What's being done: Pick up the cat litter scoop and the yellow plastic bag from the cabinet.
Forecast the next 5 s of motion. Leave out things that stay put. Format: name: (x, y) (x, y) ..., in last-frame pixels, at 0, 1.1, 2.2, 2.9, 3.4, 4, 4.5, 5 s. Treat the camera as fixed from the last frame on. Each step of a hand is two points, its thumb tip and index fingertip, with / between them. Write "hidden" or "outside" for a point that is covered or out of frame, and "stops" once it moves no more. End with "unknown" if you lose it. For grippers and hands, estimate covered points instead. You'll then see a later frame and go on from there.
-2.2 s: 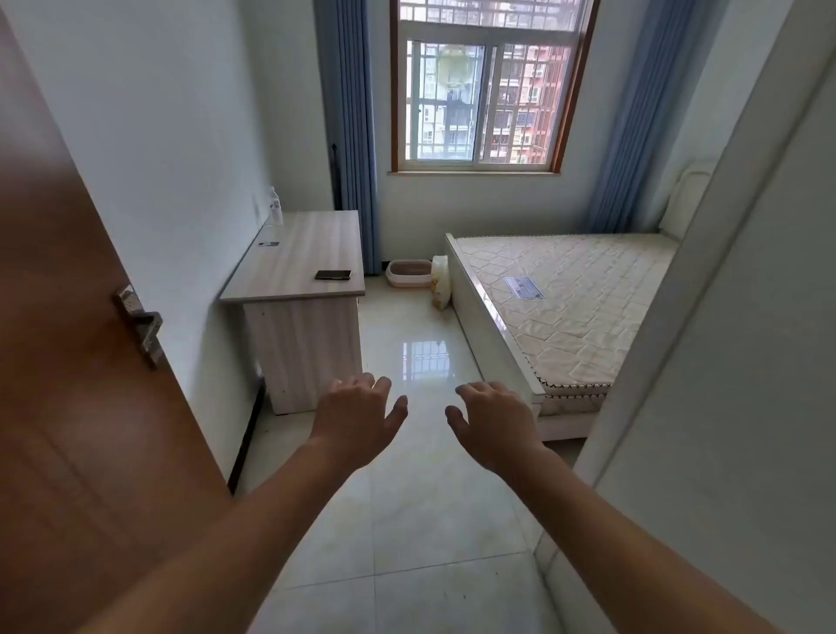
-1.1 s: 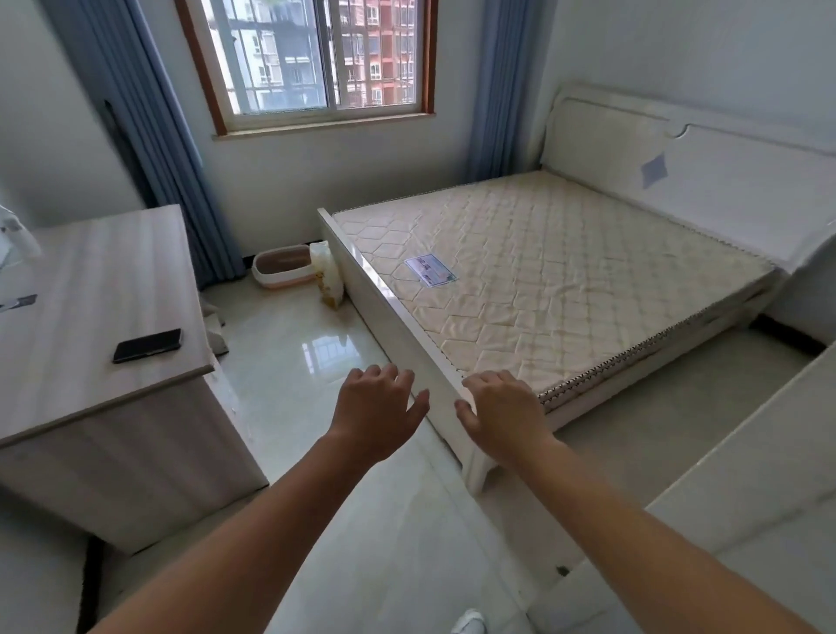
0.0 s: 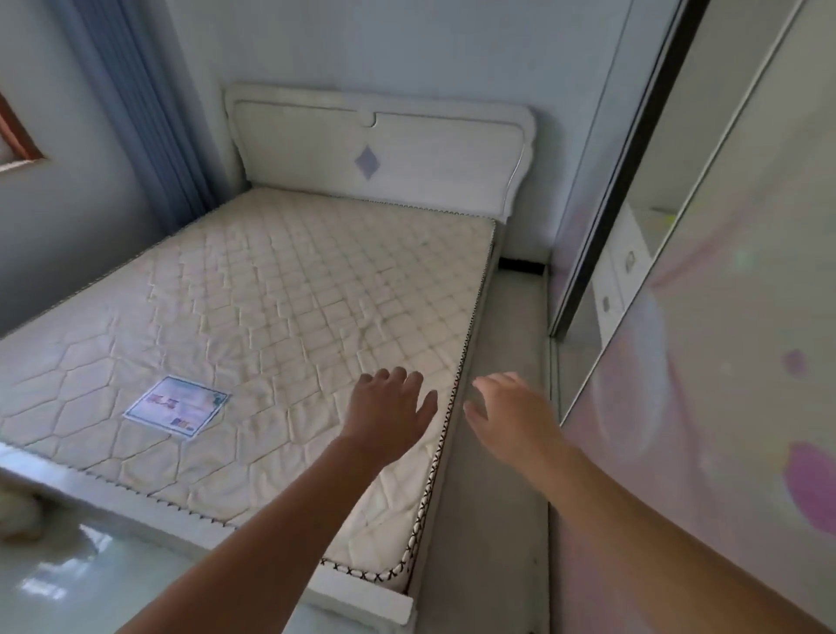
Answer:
left hand: (433, 391)/(410, 390) (501, 222)/(485, 232) (576, 177)/(568, 183) (656, 184)/(655, 194) (657, 190)/(653, 197) (663, 189)/(660, 195) (675, 189)/(672, 200) (670, 206)/(672, 209)
right hand: (468, 397)/(476, 385) (518, 231)/(521, 234) (591, 182)/(597, 187) (666, 197)/(677, 205) (658, 204)/(673, 205) (660, 201)/(674, 203) (667, 191)/(680, 194) (678, 205)/(693, 208)

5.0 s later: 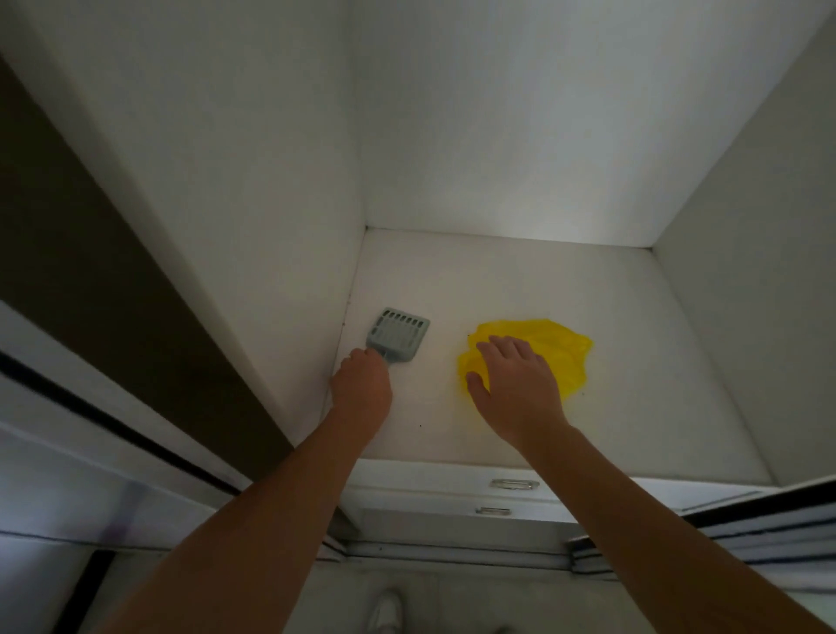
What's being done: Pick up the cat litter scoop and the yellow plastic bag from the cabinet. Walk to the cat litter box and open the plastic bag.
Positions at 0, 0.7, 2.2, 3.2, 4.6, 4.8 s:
gray slotted cat litter scoop: (395, 337) (408, 341) (408, 353) (503, 347) outside outside
yellow plastic bag: (526, 357) (525, 366) (507, 373) (558, 394) outside outside
left hand: (374, 368)/(369, 363) (395, 367)/(383, 362) (397, 388)/(390, 395) (482, 386)/(472, 396) outside outside
right hand: (474, 378)/(485, 354) (482, 391)/(504, 344) (484, 405)/(506, 330) (569, 409)/(572, 392) outside outside

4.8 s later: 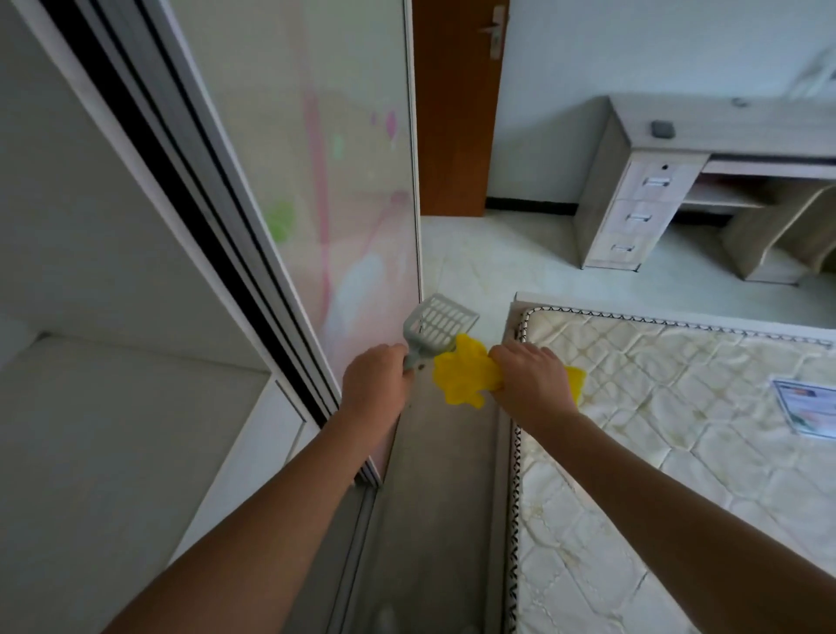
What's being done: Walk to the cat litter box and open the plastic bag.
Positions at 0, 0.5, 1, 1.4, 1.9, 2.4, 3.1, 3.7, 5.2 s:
gray slotted cat litter scoop: (435, 329) (449, 255) (475, 199) (498, 135) (492, 110) (524, 86) (572, 62) (646, 57) outside
yellow plastic bag: (483, 373) (485, 298) (507, 229) (522, 170) (515, 138) (540, 110) (582, 83) (644, 85) outside
left hand: (411, 366)/(400, 372) (426, 282)/(417, 286) (461, 224)/(453, 228) (485, 157)/(477, 162) (482, 127)/(475, 130) (511, 100)/(506, 103) (555, 73)/(551, 75) (627, 67)/(622, 68) outside
right hand: (503, 399)/(501, 375) (500, 316)/(496, 298) (515, 243)/(518, 231) (529, 175)/(531, 170) (518, 137)/(520, 132) (543, 117)/(546, 111) (584, 91)/(588, 83) (643, 91)/(647, 86) outside

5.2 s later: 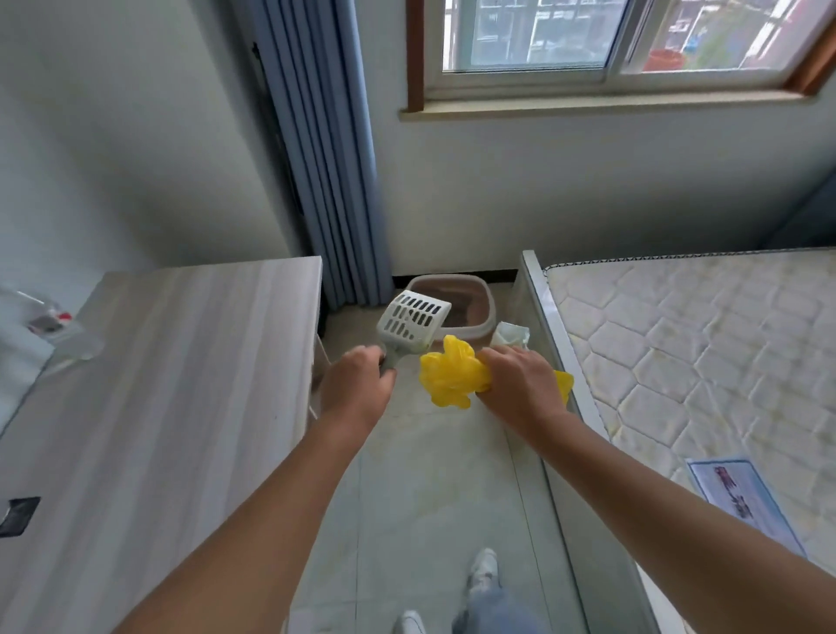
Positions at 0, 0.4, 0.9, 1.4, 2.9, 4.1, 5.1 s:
gray slotted cat litter scoop: (410, 324) (408, 265) (394, 236) (390, 244) (410, 288) (398, 312) (420, 322)
yellow plastic bag: (470, 374) (466, 290) (437, 248) (429, 253) (424, 301) (414, 320) (442, 327)
left hand: (387, 364)/(378, 371) (401, 284)/(391, 287) (384, 243)/(377, 247) (379, 245)/(376, 249) (407, 303)/(403, 303) (392, 322)/(388, 324) (414, 316)/(411, 315)
right hand: (484, 392)/(488, 376) (479, 304)/(480, 289) (443, 261)/(449, 249) (435, 261)/(441, 255) (424, 307)/(432, 305) (417, 325)/(420, 322) (445, 331)/(447, 328)

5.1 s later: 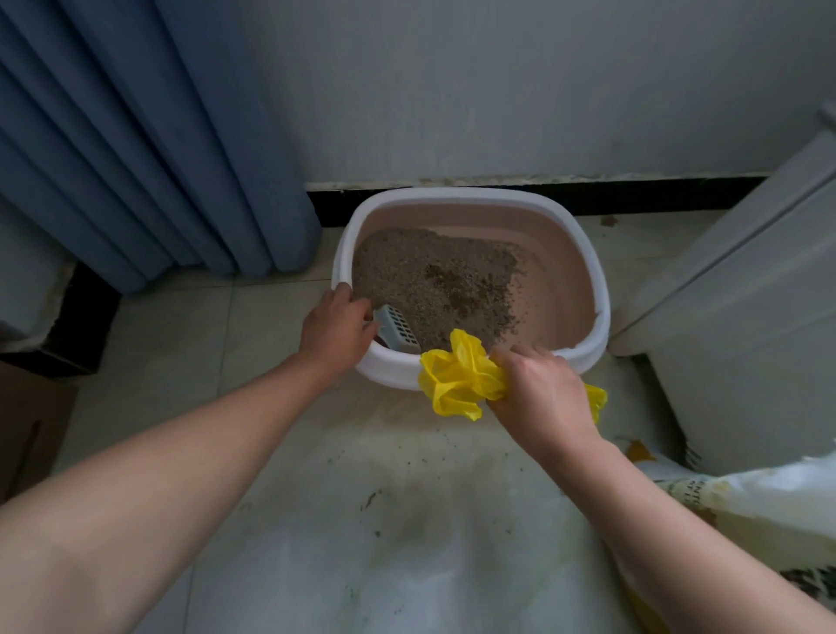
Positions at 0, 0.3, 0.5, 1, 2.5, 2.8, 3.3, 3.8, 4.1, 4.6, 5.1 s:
yellow plastic bag: (475, 378) (455, 363) (394, 373) (230, 451) (268, 462) (264, 444) (281, 441) (287, 442) (286, 448) (287, 476) (271, 465)
left hand: (370, 321)/(363, 317) (363, 313)/(351, 294) (326, 307)/(314, 303) (224, 452)/(230, 455) (195, 449)/(206, 455) (181, 446)/(177, 438) (189, 456)/(175, 419) (276, 469)/(275, 459) (271, 488)/(254, 471) (270, 527)/(270, 465) (250, 469)/(253, 454)
right hand: (490, 393)/(497, 381) (474, 387)/(486, 375) (408, 391)/(420, 380) (232, 474)/(255, 429) (304, 446)/(313, 412) (346, 426)/(345, 435) (321, 401)/(319, 407) (330, 407)/(334, 411) (330, 438)/(315, 372) (318, 474)/(320, 442) (323, 448)/(315, 447)

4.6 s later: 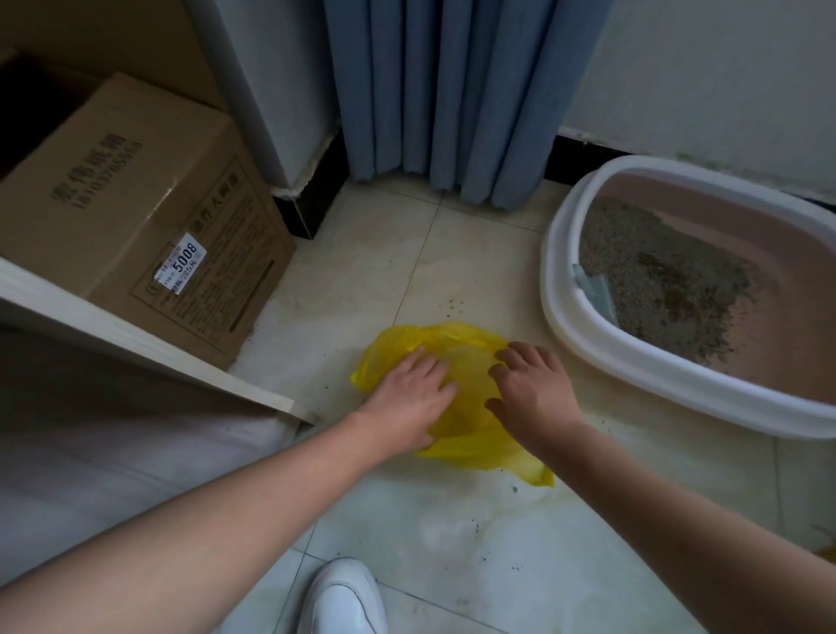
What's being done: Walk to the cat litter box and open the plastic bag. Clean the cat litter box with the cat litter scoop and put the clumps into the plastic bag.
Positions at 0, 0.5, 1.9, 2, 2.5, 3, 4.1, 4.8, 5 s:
gray slotted cat litter scoop: (596, 294) (596, 294) (596, 294) (596, 294) (596, 294) (596, 294) (596, 294) (580, 282) (600, 282)
yellow plastic bag: (457, 397) (450, 381) (465, 387) (473, 392) (545, 412) (550, 419) (572, 415) (568, 408) (568, 408)
left hand: (431, 434)/(444, 380) (433, 375)/(433, 364) (438, 423)/(436, 354) (441, 432)/(434, 362) (501, 445)/(511, 377) (519, 425)/(523, 402) (559, 398)/(561, 358) (556, 322)/(558, 281) (563, 308)/(568, 270)
right hand: (488, 409)/(495, 381) (503, 387)/(494, 383) (511, 407)/(521, 377) (518, 413)/(530, 384) (595, 448)/(616, 405) (584, 442)/(577, 423) (618, 418)/(617, 397) (579, 283)/(584, 259) (601, 277)/(602, 267)

